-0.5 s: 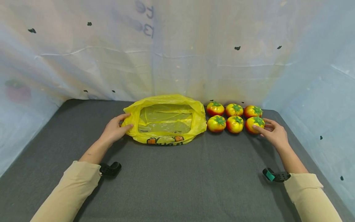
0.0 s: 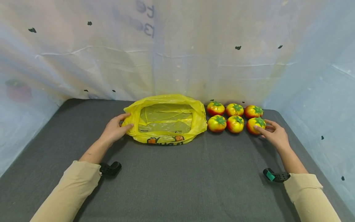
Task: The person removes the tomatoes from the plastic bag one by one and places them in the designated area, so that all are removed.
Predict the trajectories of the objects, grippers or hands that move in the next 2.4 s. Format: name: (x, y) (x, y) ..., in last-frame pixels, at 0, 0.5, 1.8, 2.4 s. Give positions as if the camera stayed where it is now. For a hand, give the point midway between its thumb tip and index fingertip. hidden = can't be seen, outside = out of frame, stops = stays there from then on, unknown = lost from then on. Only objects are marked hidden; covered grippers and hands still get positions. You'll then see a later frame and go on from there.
right hand: (259, 123) (260, 122) (252, 115) (241, 116)

